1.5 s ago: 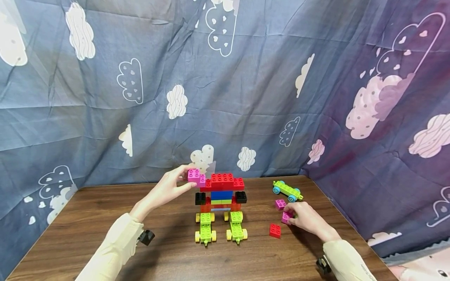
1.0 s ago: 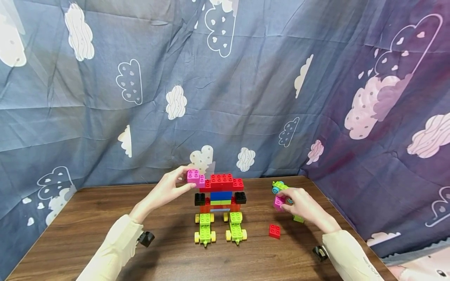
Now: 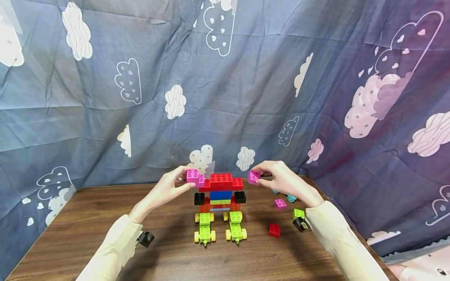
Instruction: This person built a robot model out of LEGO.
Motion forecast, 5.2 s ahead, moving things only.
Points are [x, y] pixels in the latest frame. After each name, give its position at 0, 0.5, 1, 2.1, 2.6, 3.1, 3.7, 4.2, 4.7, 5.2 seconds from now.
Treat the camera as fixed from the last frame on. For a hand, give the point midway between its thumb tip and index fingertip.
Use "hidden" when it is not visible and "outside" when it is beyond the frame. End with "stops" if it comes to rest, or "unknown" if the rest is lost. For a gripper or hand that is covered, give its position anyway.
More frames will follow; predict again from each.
pink square brick: [254, 178] [246, 178] stops
right hand: [262, 177] [254, 176] [250, 177] [248, 178] [248, 179] [248, 180] [249, 178] [272, 186] [283, 204] [283, 208]

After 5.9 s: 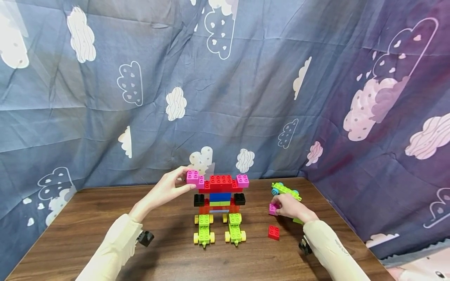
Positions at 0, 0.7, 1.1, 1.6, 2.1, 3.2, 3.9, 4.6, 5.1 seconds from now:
pink square brick: [274, 209] [269, 192] [264, 181] [256, 175] [249, 175] stops
left hand: [203, 179] [220, 170] [240, 172] [248, 180] stops
right hand: [281, 209] [277, 192] [273, 180] [264, 175] [257, 175] [253, 176] stops

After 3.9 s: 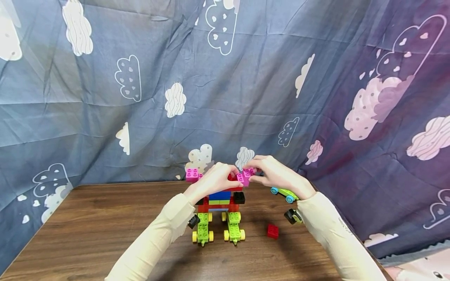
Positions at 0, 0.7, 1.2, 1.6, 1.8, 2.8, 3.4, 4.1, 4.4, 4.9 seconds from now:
red square brick: [273, 231] [273, 231] [273, 231] [273, 231] [273, 231] [273, 231] [273, 231] [274, 230] [273, 225] [271, 210]
left hand: [248, 181] [248, 181] [248, 181] [248, 181] [248, 181] [240, 180] [223, 174] [211, 175] [208, 177] [202, 176]
right hand: [253, 174] [253, 175] [253, 174] [253, 174] [254, 174] [269, 195] [277, 228] [280, 230] [280, 225] [279, 210]

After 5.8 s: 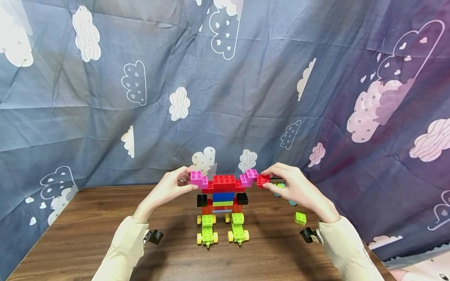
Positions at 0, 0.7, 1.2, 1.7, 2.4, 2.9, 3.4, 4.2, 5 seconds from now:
red square brick: [263, 180] [251, 175] [235, 172] [227, 173] stops
right hand: [270, 181] [259, 175] [242, 173] [233, 173] [230, 176] stops

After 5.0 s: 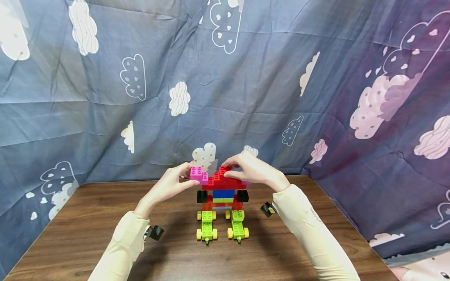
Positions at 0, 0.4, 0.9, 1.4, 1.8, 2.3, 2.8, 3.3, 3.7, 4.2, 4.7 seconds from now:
right hand: [230, 173] [229, 174] [229, 174] [229, 174] [232, 172] [232, 173] [254, 163] [290, 184] [302, 201] [304, 214] [308, 215]

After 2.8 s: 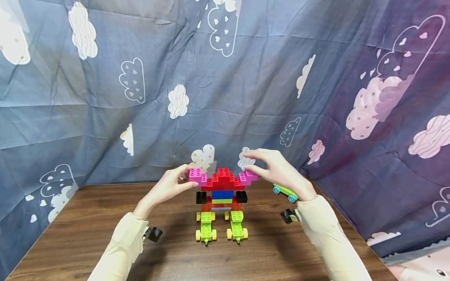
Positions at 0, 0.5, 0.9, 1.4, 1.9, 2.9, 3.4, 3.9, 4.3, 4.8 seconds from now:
lime green square brick: hidden [300, 215] [300, 215] [299, 214] [299, 215] [286, 176] [266, 162] [241, 160] [229, 164] [224, 168]
right hand: [252, 163] [288, 185] [300, 202] [302, 214] [306, 215] [292, 177] [272, 163] [247, 162] [236, 166] [231, 168]

